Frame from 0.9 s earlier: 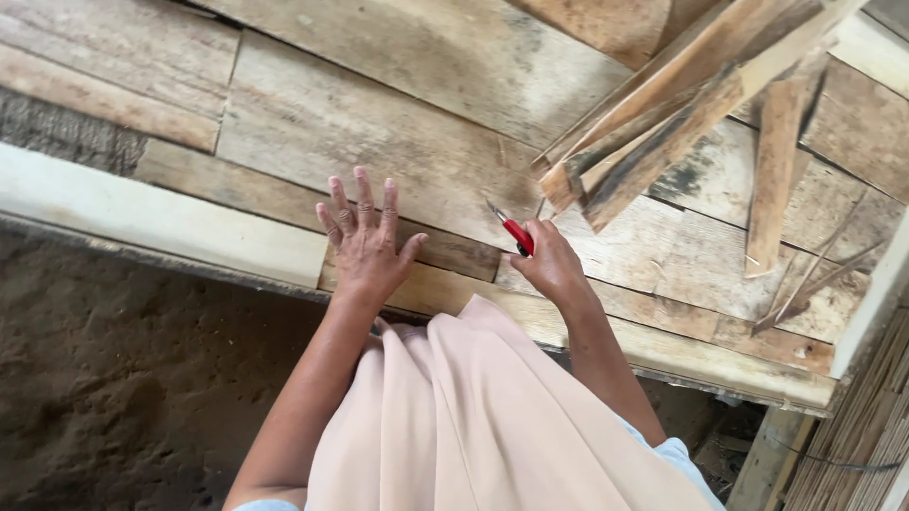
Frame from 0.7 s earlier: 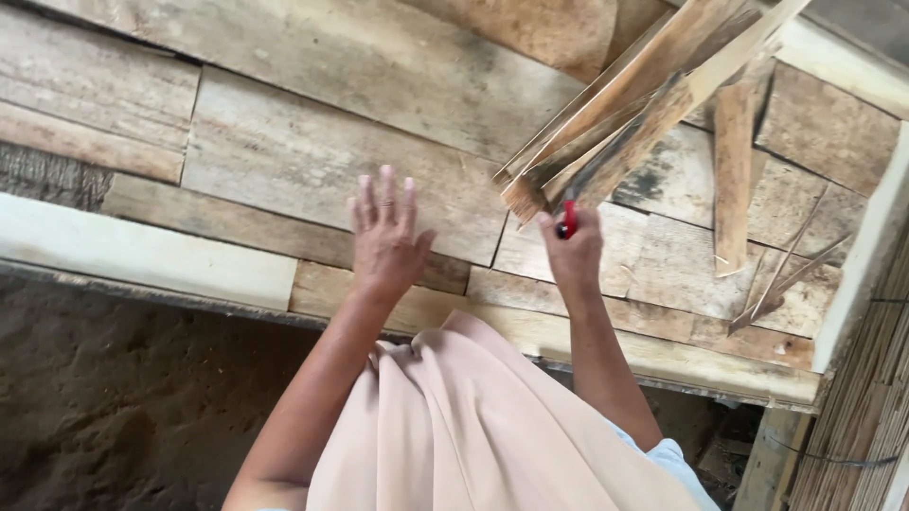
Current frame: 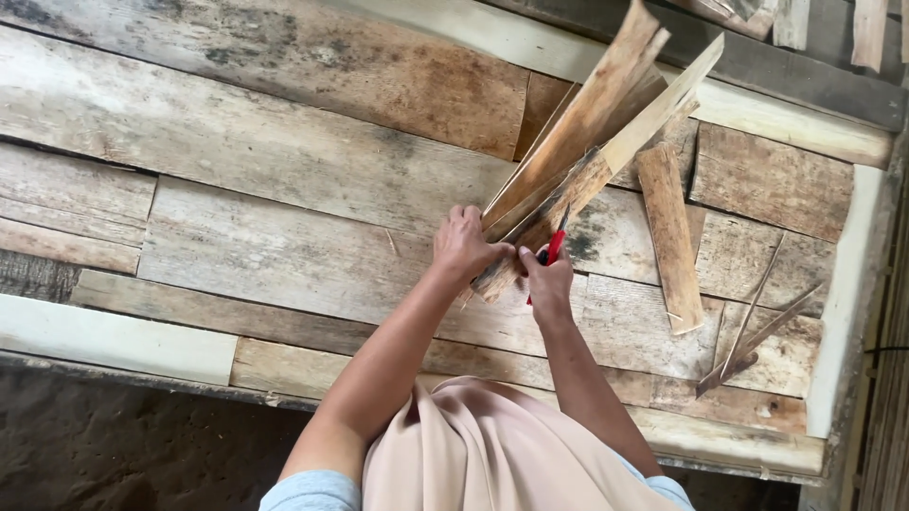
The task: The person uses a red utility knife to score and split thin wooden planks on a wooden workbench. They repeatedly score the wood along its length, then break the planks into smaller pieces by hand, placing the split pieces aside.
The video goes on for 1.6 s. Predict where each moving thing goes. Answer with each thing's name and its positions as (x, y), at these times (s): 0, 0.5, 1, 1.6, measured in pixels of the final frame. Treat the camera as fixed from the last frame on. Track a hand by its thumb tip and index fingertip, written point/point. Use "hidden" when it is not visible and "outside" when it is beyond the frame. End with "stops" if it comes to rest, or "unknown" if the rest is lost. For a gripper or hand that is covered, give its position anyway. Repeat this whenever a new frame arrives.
red utility knife: (555, 247) (674, 248) (687, 262) (680, 260)
bundle of thin wood strips: (582, 153) (613, 142) (676, 222) (648, 201)
short thin wooden plank: (669, 238) (669, 238) (674, 262) (672, 246)
left hand: (510, 251)/(478, 221) (519, 257)/(499, 228) (571, 327)/(547, 294) (554, 318)/(521, 292)
right hand: (521, 251)/(536, 258) (642, 256)/(682, 253) (656, 274)/(689, 268) (656, 249)/(638, 250)

